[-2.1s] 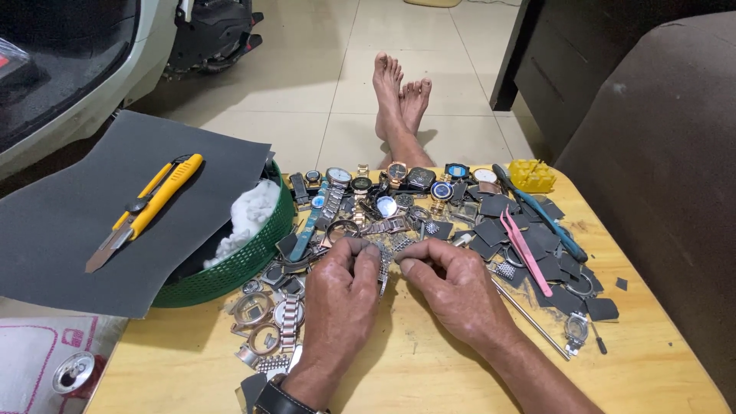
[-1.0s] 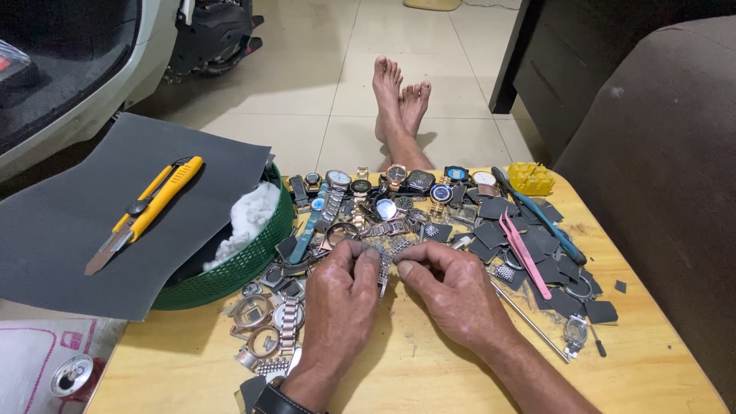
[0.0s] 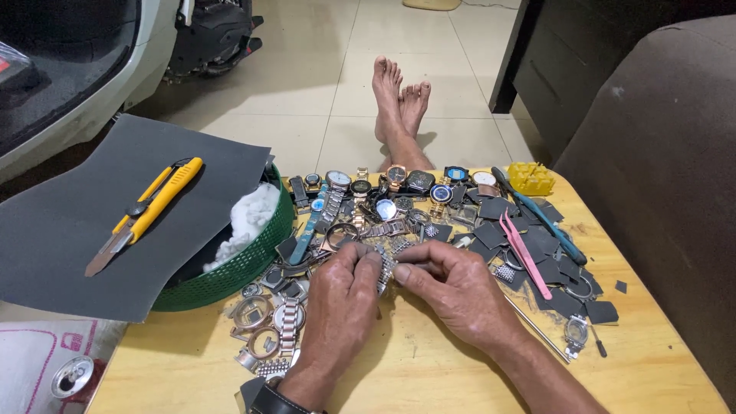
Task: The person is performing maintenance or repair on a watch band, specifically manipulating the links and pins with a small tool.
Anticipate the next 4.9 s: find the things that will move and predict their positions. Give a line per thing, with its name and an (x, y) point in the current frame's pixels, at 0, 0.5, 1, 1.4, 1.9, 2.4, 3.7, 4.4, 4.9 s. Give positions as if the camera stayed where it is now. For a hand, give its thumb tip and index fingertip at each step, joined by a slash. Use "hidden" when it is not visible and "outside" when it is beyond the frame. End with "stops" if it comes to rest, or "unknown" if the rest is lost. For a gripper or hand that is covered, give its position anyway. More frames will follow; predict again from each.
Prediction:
silver watch with metal link band: (385, 269) (396, 256) (401, 277) (408, 284) (409, 285) (408, 282) (408, 283) (399, 268) (397, 261)
small metal watchmaker's hammer: (520, 313) (520, 313) (520, 313) (466, 250) (462, 250) (441, 249) (432, 265) (444, 253) (440, 259)
left hand: (373, 260)/(384, 274) (391, 265)/(393, 251) (405, 283)/(410, 278) (415, 292)/(406, 302) (412, 291)/(410, 293) (412, 288)/(412, 294) (413, 287)/(410, 298) (412, 270)/(410, 270) (412, 271)/(397, 237)
right hand: (400, 279)/(394, 267) (406, 269)/(400, 232) (415, 271)/(406, 268) (467, 255)/(481, 244) (466, 262)/(476, 266) (451, 265)/(451, 257) (450, 274)/(444, 276) (457, 267)/(455, 267) (451, 268)/(451, 271)

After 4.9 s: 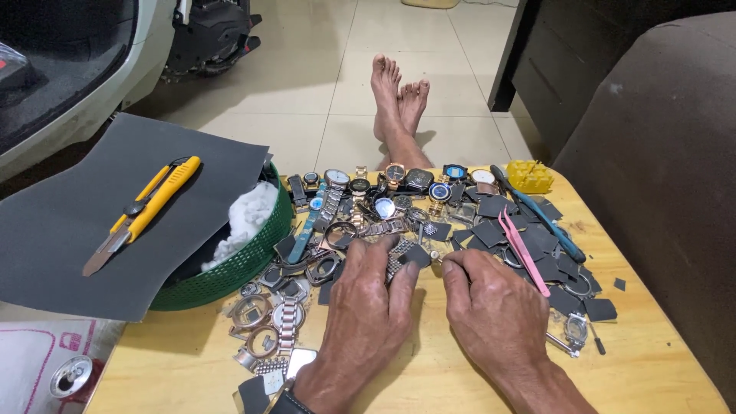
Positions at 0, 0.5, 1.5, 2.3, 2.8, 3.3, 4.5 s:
silver watch with metal link band: (397, 260) (403, 263) (406, 282) stops
small metal watchmaker's hammer: (439, 258) (440, 251) (437, 259) (432, 263) (434, 262) (446, 251) (451, 273)
left hand: (411, 269)/(396, 236) (415, 271)/(418, 268) (414, 288)/(411, 286) (411, 287)/(408, 285) (415, 286)/(409, 284) (423, 288)/(411, 288) (414, 290)/(416, 283)

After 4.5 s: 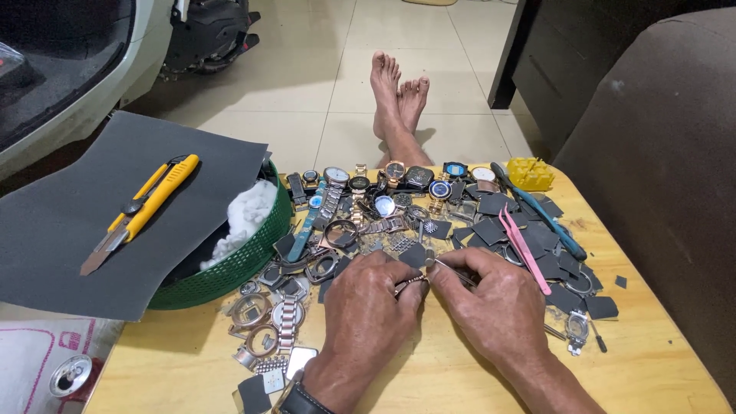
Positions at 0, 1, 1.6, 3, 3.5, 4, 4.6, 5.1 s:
silver watch with metal link band: (408, 283) (407, 281) (407, 280) (409, 279) (409, 279) (409, 280) (393, 264) (406, 263)
small metal watchmaker's hammer: (451, 270) (437, 264) (445, 254) (450, 253) (444, 255) (439, 261) (454, 260) (538, 313)
left hand: (414, 288)/(416, 281) (411, 284)/(413, 284) (412, 285)/(413, 281) (418, 286)/(414, 285) (415, 283)/(413, 287) (414, 283)/(413, 285) (403, 272)/(405, 251) (410, 273)/(419, 259)
right hand: (439, 274)/(442, 266) (444, 276)/(443, 268) (453, 268)/(451, 264) (459, 273)/(455, 263) (455, 268)/(450, 266) (450, 275)/(446, 270) (459, 266)/(458, 261) (428, 281)/(428, 246)

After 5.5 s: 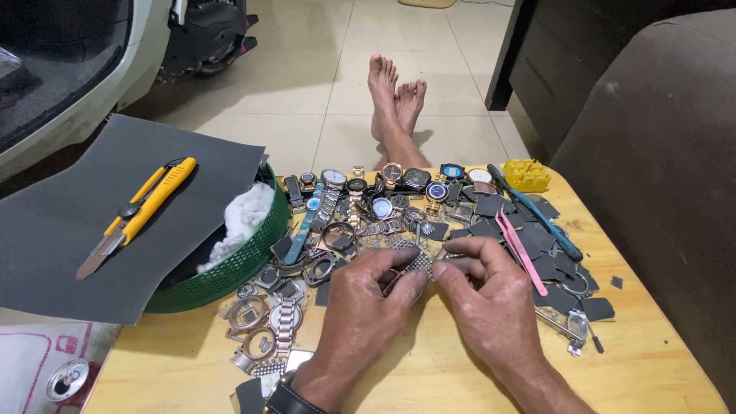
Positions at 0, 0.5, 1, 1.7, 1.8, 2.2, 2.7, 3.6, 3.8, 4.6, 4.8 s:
silver watch with metal link band: (416, 266) (420, 267) (418, 264) (412, 260) (412, 261) (390, 271) (386, 275) (400, 277) (402, 277) (406, 262) (398, 264)
left hand: (420, 280)/(417, 256) (414, 274)/(414, 262) (424, 279)/(418, 262) (409, 265)/(415, 280) (406, 267)/(414, 273) (382, 258)/(398, 258) (373, 257)/(376, 229) (386, 266)/(384, 234) (387, 269)/(387, 237) (405, 270)/(396, 251) (416, 271)/(420, 267)
right hand: (440, 277)/(448, 249) (440, 271)/(452, 251) (442, 270)/(453, 251) (427, 277)/(418, 261) (425, 275)/(418, 262) (440, 261)/(438, 251) (414, 281)/(409, 270) (424, 266)/(424, 245) (426, 264)/(424, 245) (424, 265)/(421, 247) (424, 261)/(410, 252)

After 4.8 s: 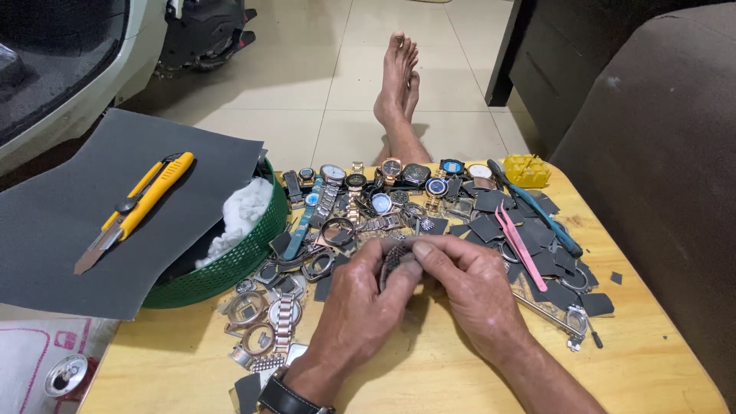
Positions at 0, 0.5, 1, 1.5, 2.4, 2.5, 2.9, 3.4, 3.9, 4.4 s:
silver watch with metal link band: (396, 260) (393, 264) (393, 272) (399, 272) (385, 248) (383, 255) (386, 272) stops
left hand: (414, 267)/(418, 263) (386, 255)/(409, 253) (386, 265)/(407, 240) (397, 262)/(416, 250) (382, 258)/(359, 214) (383, 260)/(373, 225) (375, 259)/(365, 227) (381, 260)/(371, 230) stops
right hand: (423, 257)/(409, 248) (419, 260)/(417, 239) (419, 261)/(417, 238) (421, 259)/(421, 240) (416, 248)/(418, 239) (407, 242)/(418, 233) (411, 245)/(411, 243) (407, 249)/(411, 233) (411, 255)/(403, 234) (412, 252)/(412, 246)

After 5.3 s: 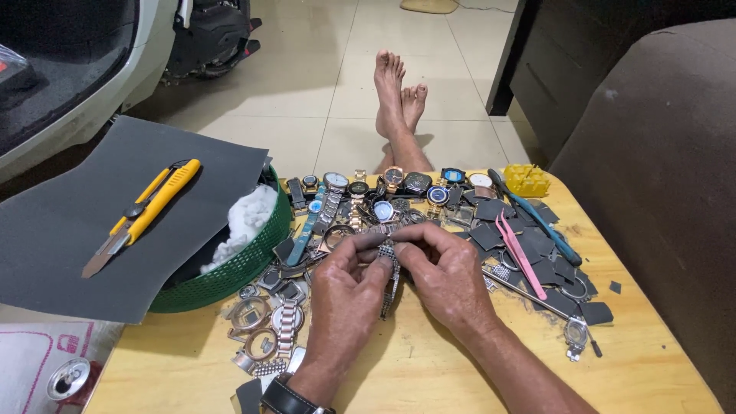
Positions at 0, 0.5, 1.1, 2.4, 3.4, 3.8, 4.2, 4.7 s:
left hand: (385, 270)/(384, 240) (392, 265)/(387, 250) (387, 256)/(396, 262) (390, 256)/(397, 257) stops

